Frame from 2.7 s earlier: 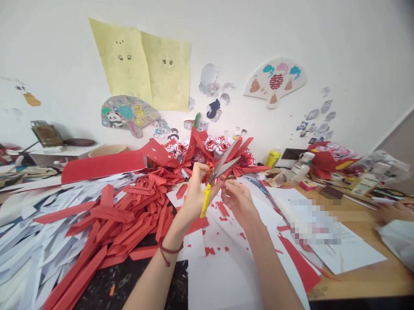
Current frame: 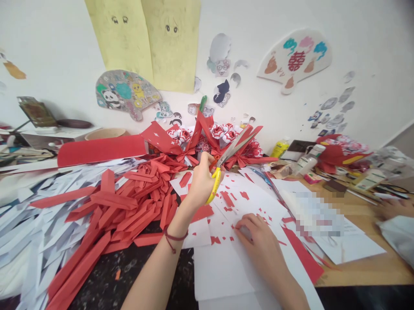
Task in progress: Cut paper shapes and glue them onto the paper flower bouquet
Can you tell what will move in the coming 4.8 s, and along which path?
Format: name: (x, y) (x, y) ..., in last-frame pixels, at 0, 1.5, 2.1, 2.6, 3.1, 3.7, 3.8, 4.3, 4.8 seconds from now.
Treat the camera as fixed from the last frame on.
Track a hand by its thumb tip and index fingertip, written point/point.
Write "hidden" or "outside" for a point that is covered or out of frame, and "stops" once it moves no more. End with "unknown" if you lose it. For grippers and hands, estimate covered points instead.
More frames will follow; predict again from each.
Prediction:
right hand: (239, 228)/(237, 231) (258, 226)/(257, 230) (276, 229)/(277, 232) (290, 231)/(285, 230) (289, 251)/(281, 240) (279, 220)/(271, 210) (279, 219)/(273, 209) (280, 216)/(274, 206) (271, 204)/(267, 196)

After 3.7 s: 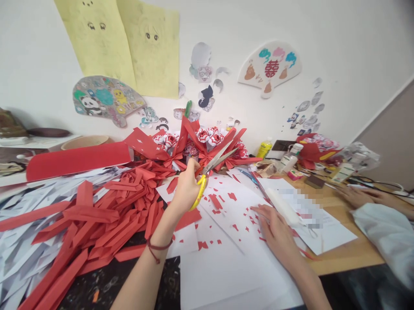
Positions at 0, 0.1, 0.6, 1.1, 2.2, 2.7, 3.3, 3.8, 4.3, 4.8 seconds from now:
yellow-handled scissors: (205, 171) (205, 172) (207, 172) (207, 173) (209, 174) (208, 174) (208, 174) (207, 174) (204, 171) (197, 167)
left hand: (206, 178)/(200, 173) (207, 179)/(201, 174) (208, 179)/(202, 175) (208, 180)/(203, 174) (208, 181)/(203, 175) (206, 180)/(202, 175) (207, 181)/(203, 175) (207, 179)/(202, 174) (207, 174)/(198, 170) (201, 169)/(192, 167)
right hand: (263, 219)/(256, 209) (263, 218)/(257, 208) (264, 214)/(259, 205) (256, 204)/(252, 195) (254, 209)/(251, 204) (264, 209)/(257, 207) (258, 209)/(252, 203) (254, 194)/(248, 191) (224, 205)/(225, 204) (215, 196)/(218, 197)

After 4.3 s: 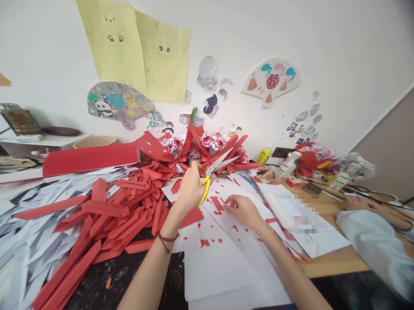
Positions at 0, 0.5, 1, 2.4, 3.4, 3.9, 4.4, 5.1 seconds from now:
yellow-handled scissors: (208, 173) (202, 170) (199, 168) (203, 179) (207, 184) (207, 183) (206, 183) (196, 183)
small red paper strip: hidden (217, 195) (210, 184) (224, 175) (225, 177) (221, 178) (216, 180) (208, 183)
left hand: (211, 177)/(203, 172) (206, 171)/(198, 169) (209, 177)/(198, 173) (209, 185)/(200, 179) (216, 189)/(205, 183) (213, 187)/(203, 181) (208, 185)/(202, 181) (196, 188)/(192, 180)
right hand: (225, 206)/(226, 205) (217, 198)/(220, 199) (210, 185)/(210, 183) (226, 178)/(223, 180) (224, 181)/(223, 179) (221, 181)/(220, 180) (214, 184)/(213, 184) (204, 187)/(205, 191)

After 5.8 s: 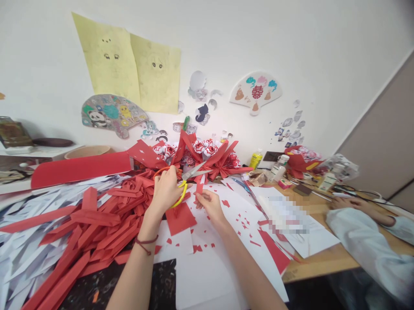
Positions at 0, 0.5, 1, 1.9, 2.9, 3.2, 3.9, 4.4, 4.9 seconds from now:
yellow-handled scissors: (184, 177) (179, 167) (180, 170) (190, 185) (194, 188) (194, 187) (197, 187) (206, 186) (210, 187)
small red paper strip: (199, 189) (187, 197) (199, 189) (218, 182) (212, 180) (212, 180) (214, 178) (222, 181) (224, 181)
left hand: (187, 181)/(179, 175) (180, 170)/(170, 163) (187, 172)/(173, 167) (194, 189)/(187, 184) (197, 194)/(190, 188) (197, 194)/(189, 187) (202, 193)/(192, 187) (211, 191)/(200, 189) (215, 193)/(206, 193)
right hand: (196, 193)/(196, 198) (192, 201)/(188, 203) (199, 193)/(200, 201) (216, 183)/(214, 185) (213, 187)/(213, 188) (212, 187)/(213, 187) (214, 186)/(214, 185) (218, 184)/(218, 183) (220, 183)/(219, 186)

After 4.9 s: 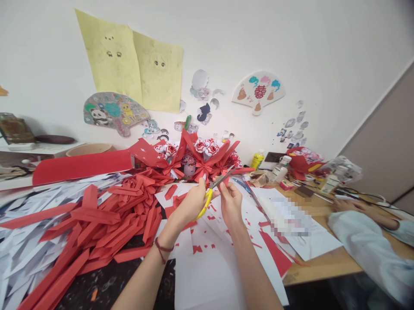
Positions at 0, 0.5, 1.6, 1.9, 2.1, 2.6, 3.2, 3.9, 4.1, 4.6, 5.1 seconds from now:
yellow-handled scissors: (211, 187) hidden (203, 183) (208, 186) (209, 186) (209, 186) (210, 186) (208, 186) (207, 186) (204, 188) (203, 190)
right hand: (222, 183)/(221, 186) (219, 184)/(217, 183) (228, 181)/(227, 178) (228, 182)/(226, 178) (227, 182)/(226, 179) (227, 182)/(226, 179) (227, 182)/(226, 178) (228, 183)/(227, 183) (228, 183)/(227, 181) (226, 186)/(226, 183) (225, 189)/(224, 185)

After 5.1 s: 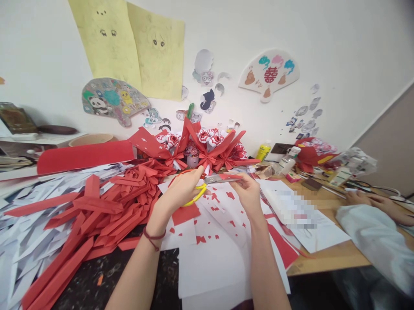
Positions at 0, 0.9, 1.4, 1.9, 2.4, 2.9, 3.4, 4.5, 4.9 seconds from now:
yellow-handled scissors: (206, 181) (211, 179) (211, 179) (215, 179) stops
left hand: (199, 185)/(201, 181) (216, 185)/(206, 181) (217, 184)/(205, 179) (220, 185)/(209, 180) (220, 186)/(210, 181) (219, 187)/(210, 182) (220, 187)/(210, 182) (217, 188)/(210, 182) (213, 188)/(211, 180)

